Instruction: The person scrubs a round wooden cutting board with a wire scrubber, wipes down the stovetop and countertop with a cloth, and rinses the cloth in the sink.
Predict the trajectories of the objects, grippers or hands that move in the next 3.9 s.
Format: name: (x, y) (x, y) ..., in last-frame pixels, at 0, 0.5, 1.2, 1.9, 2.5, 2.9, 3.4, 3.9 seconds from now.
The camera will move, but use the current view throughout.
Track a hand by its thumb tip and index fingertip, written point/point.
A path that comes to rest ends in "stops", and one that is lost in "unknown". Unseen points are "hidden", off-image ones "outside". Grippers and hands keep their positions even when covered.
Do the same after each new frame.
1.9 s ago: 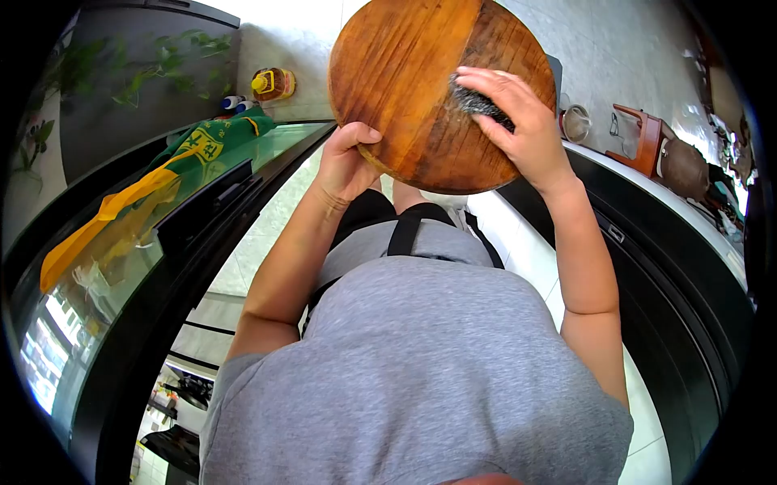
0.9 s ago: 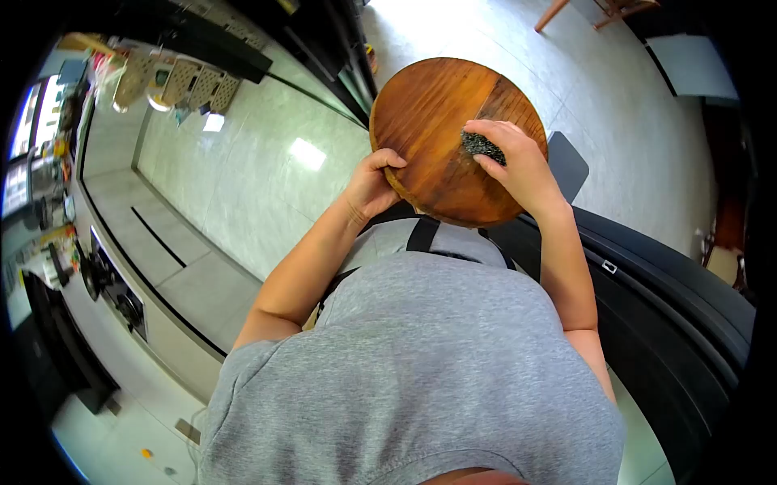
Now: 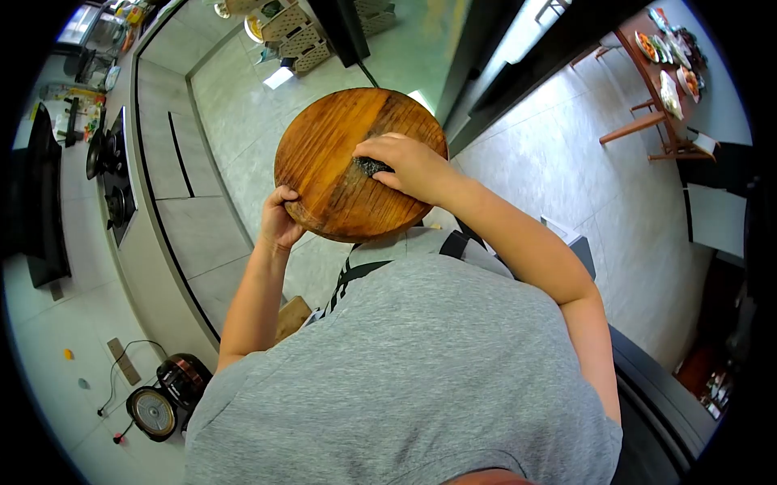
round wooden cutting board: (361, 164) (234, 104) (172, 62) (133, 69) (119, 60) (125, 31) (128, 23) (124, 23)
steel wire scrubber: (373, 166) (241, 94) (167, 82) (132, 64) (119, 51) (124, 29) (132, 8) (129, 16)
left hand: (292, 194)/(314, 172) (209, 152)/(219, 128) (169, 94)/(173, 82) (130, 89)/(135, 81) (114, 79)/(119, 71) (119, 48)/(124, 41) (121, 36)/(127, 30) (120, 33)/(124, 28)
right hand: (376, 178)/(358, 154) (250, 95)/(228, 88) (174, 77)/(161, 80) (135, 63)/(127, 67) (122, 52)/(117, 53) (126, 30)/(121, 31) (132, 10)/(129, 10) (131, 16)/(127, 16)

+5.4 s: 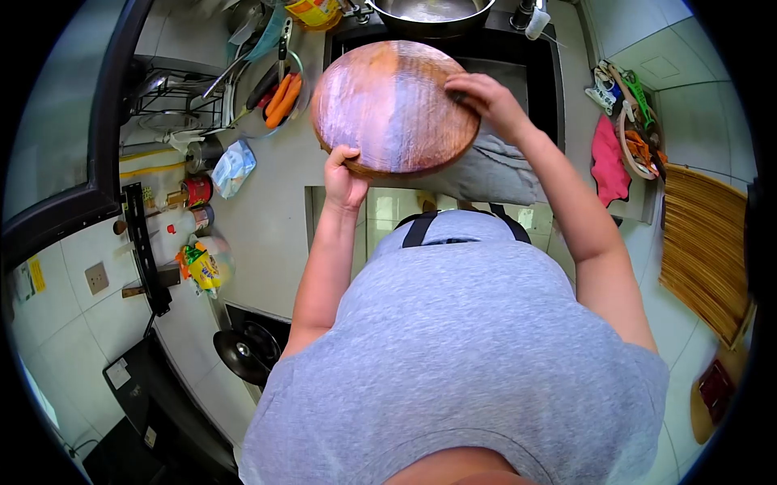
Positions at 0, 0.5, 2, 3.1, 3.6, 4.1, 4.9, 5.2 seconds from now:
round wooden cutting board: (396, 108) (403, 113) (425, 124) (417, 117) (404, 96) (426, 98) (456, 133) (437, 118)
steel wire scrubber: (458, 92) (406, 80) (344, 108) (458, 78) (438, 104) (438, 104) (438, 104) (408, 81)
left hand: (353, 149)/(367, 127) (363, 149)/(381, 128) (402, 155)/(411, 132) (393, 156)/(402, 133) (373, 146)/(386, 117) (392, 154)/(404, 130) (383, 119)/(401, 106) (373, 119)/(386, 105)
right hand: (462, 103)/(446, 88) (433, 81)/(422, 66) (407, 84)/(392, 63) (482, 76)/(484, 60) (474, 77)/(501, 56) (509, 82)/(498, 79) (484, 47)/(478, 43) (465, 85)/(439, 62)

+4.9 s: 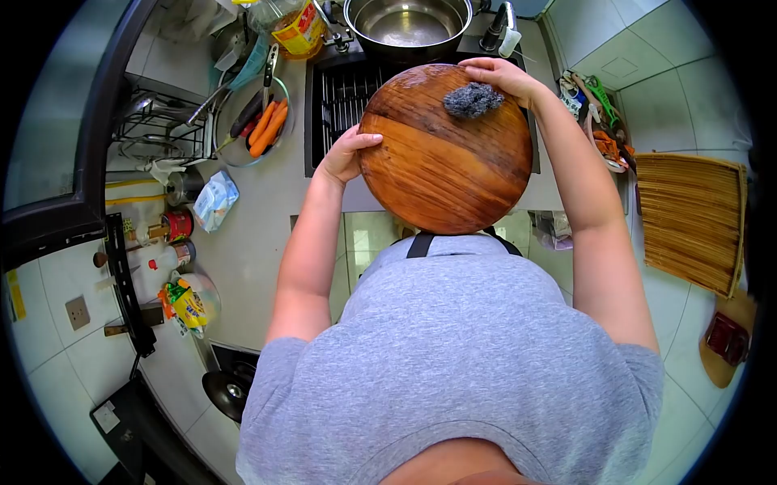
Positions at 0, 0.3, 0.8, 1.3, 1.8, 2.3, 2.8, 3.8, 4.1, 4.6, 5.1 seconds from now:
round wooden cutting board: (446, 148) (429, 134) (426, 123) (417, 127) (420, 129) (398, 135) (387, 134) (368, 130) (379, 130) (376, 120) (356, 117)
steel wire scrubber: (471, 101) (427, 88) (386, 80) (383, 86) (341, 119) (403, 84) (380, 104) (396, 98) (367, 121) (350, 122) (396, 102)
left hand: (379, 136)/(393, 125) (369, 137)/(379, 125) (403, 156)/(400, 134) (398, 161)/(393, 135) (405, 166)/(395, 141) (390, 167)/(379, 144) (377, 168)/(367, 148) (357, 173)/(343, 150) (364, 169)/(354, 148) (359, 162)/(349, 138) (352, 157)/(340, 137)
right hand: (466, 66)/(459, 64) (454, 102)/(431, 80) (401, 85)/(391, 70) (393, 92)/(382, 75) (355, 121)/(348, 108) (403, 84)/(407, 76) (377, 111)/(381, 100) (394, 104)/(399, 94) (369, 122)/(371, 109) (356, 129)/(355, 115) (387, 112)/(387, 103)

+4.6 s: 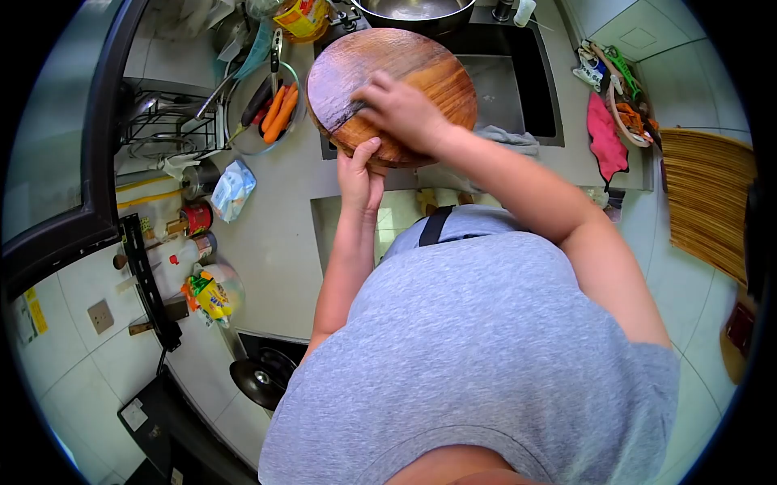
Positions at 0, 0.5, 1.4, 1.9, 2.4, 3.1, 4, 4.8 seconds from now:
round wooden cutting board: (390, 97) (369, 95) (405, 98) (472, 86) (491, 82) (490, 83) (473, 79) (470, 79)
steel wire scrubber: (363, 101) (410, 77) (434, 100) (500, 109) (500, 109) (506, 82) (459, 83) (503, 68)
left hand: (375, 142)/(363, 118) (367, 137)/(354, 117) (374, 144)/(372, 123) (439, 123)/(437, 107) (469, 116)/(461, 100) (476, 115)/(468, 99) (473, 118)/(461, 101) (477, 113)/(473, 105)
right hand: (369, 108)/(367, 93) (401, 88)/(400, 79) (437, 106)/(433, 86) (546, 22)/(552, 33) outside (508, 84)/(504, 67) (460, 82)/(455, 69) (502, 74)/(503, 62)

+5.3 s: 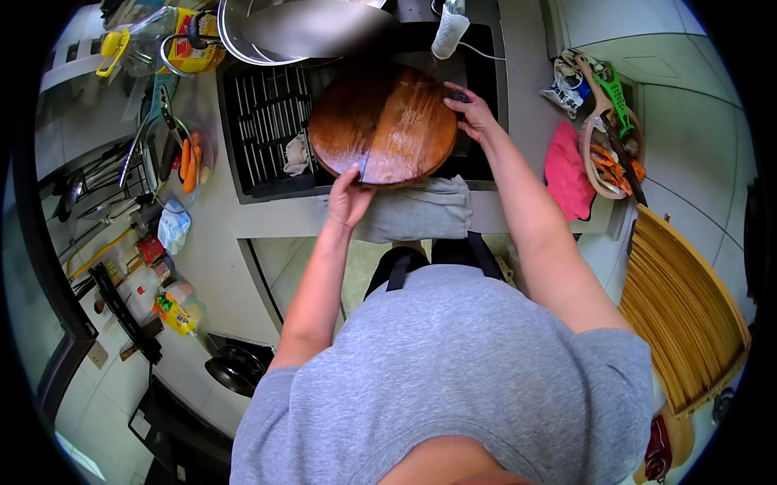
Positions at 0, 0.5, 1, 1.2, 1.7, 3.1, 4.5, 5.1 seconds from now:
round wooden cutting board: (382, 125) (388, 151) (404, 132) (401, 130) (394, 127) (389, 131) (379, 109) (382, 105)
steel wire scrubber: (456, 97) (429, 71) (352, 101) (415, 75) (441, 87) (443, 69) (424, 88) (434, 90)
left hand: (353, 166)/(364, 150) (309, 129)/(336, 126) (369, 153)/(373, 135) (378, 159)/(379, 138) (382, 165)/(375, 142) (308, 130)/(331, 127) (387, 153)/(385, 136) (390, 144)/(387, 128)
right hand: (444, 101)/(446, 84) (419, 88)/(405, 71) (358, 110)/(343, 94) (399, 80)/(394, 64) (431, 86)/(428, 76) (429, 80)/(423, 66) (420, 94)/(415, 80) (429, 101)/(425, 84)

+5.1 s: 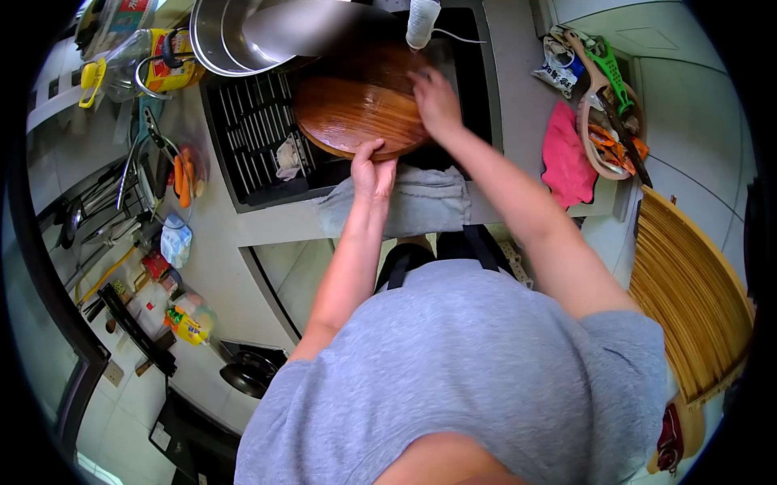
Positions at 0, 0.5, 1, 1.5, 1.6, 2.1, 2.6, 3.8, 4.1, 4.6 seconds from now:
round wooden cutting board: (365, 102) (356, 103) (381, 115) (390, 114) (398, 115) (416, 110) (407, 108) (392, 118) (397, 111) (402, 103)
steel wire scrubber: (420, 80) (424, 83) (398, 75) (391, 102) (349, 101) (367, 74) hidden (401, 64) (390, 64) (373, 63)
left hand: (378, 142)/(374, 124) (370, 141)/(368, 123) (367, 152)/(372, 137) (375, 148)/(373, 129) (378, 150)/(380, 132) (399, 135)/(397, 114) (385, 153)/(378, 124) (388, 119)/(381, 98) (385, 117)/(379, 99) (379, 115)/(366, 98)
right hand: (415, 93)/(408, 76) (414, 95)/(418, 74) (388, 84)/(386, 68) (388, 117)/(379, 94) (355, 115)/(341, 97) (352, 76)/(350, 70) (428, 34)/(430, 29) (382, 67)/(386, 62) (404, 35)/(400, 30) (369, 74)/(366, 55)

